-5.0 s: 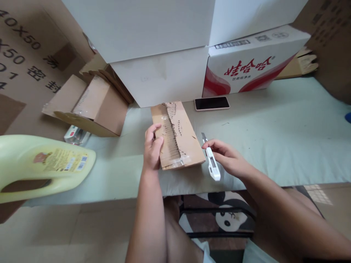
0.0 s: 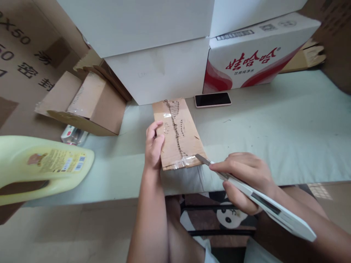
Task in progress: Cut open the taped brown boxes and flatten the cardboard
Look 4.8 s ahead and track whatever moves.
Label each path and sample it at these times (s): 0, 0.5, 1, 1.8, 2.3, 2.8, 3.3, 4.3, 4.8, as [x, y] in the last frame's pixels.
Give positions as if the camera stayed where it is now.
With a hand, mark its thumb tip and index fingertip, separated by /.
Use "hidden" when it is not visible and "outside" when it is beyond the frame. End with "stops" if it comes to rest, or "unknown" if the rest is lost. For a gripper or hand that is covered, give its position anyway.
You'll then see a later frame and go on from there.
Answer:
white utility knife: [258, 199] [256, 202] [284, 187] [215, 147] [216, 157] stops
taped brown cardboard box: [178, 134] [179, 134] [179, 135] [178, 135] [177, 121] [171, 128] [183, 132] [189, 130] [190, 133]
right hand: [226, 178]/[212, 175] [225, 180]/[211, 178] [248, 169]/[235, 165] [224, 142]/[216, 137] [206, 151]/[200, 140] [206, 144]/[201, 131] [206, 151]/[201, 136] [227, 125]/[221, 137] [233, 125]/[232, 131]

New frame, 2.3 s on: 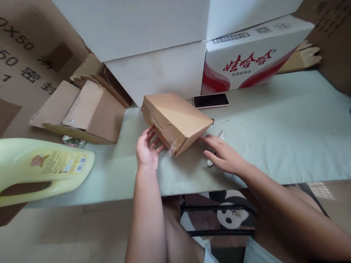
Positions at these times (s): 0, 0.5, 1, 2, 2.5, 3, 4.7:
taped brown cardboard box: [175, 122] [170, 129] [181, 133] [187, 132] [188, 134] [174, 133] hidden
left hand: [147, 134]/[151, 129] [136, 134]/[142, 134] [147, 134]/[153, 132] [155, 135]/[162, 137] [157, 137]/[154, 134] [132, 134]/[138, 136] [148, 130]/[157, 130]
right hand: [204, 152]/[198, 140] [203, 144]/[199, 131] [204, 151]/[199, 136] [224, 126]/[219, 137] [229, 125]/[229, 131] [240, 118]/[232, 123] unknown

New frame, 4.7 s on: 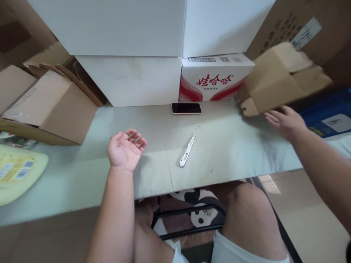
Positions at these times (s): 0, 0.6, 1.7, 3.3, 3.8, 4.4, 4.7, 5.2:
taped brown cardboard box: [49, 108] [49, 108] [162, 140] [153, 133] [151, 138] [153, 141] [152, 143] [144, 151]
left hand: [121, 132]/[131, 133] [81, 148]/[85, 154] [63, 146]/[86, 141] unknown

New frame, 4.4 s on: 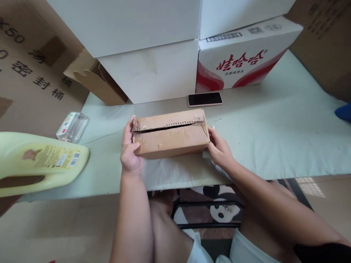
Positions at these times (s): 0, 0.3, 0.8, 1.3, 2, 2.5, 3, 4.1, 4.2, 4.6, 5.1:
white utility knife: [210, 149] [210, 149] [210, 149] [210, 149] [210, 149] [210, 149] [210, 149] [210, 153] [213, 148] [232, 147] [221, 168]
taped brown cardboard box: [170, 134] [168, 137] [160, 145] [161, 143] [163, 142] [172, 121] [182, 129] [167, 141] stops
left hand: [138, 145]/[131, 120] [138, 140]/[122, 124] [126, 135]/[118, 142] [138, 140]/[127, 135] [133, 146]/[132, 140] [143, 136]/[147, 133] [165, 141]/[164, 149] [140, 127]/[134, 122] stops
right hand: [204, 140]/[199, 127] [203, 140]/[198, 129] [201, 144]/[194, 136] [202, 143]/[195, 135] [202, 141]/[194, 136] [197, 153]/[192, 129] [205, 151]/[197, 137] [210, 148]/[201, 141] [213, 147]/[204, 138] [215, 145]/[216, 142] [206, 168]/[201, 158]

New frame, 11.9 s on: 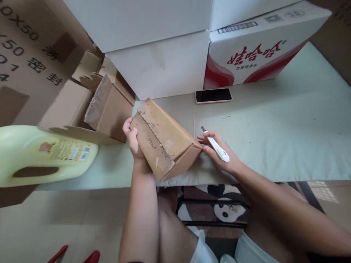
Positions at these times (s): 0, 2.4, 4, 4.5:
white utility knife: [216, 146] [283, 126] [242, 126] [235, 141]
open brown cardboard box: [93, 111] [217, 99] [195, 88] [195, 88]
right hand: [203, 147]/[203, 139] [255, 127]/[242, 129] [269, 99]/[225, 118] [231, 139]/[214, 141]

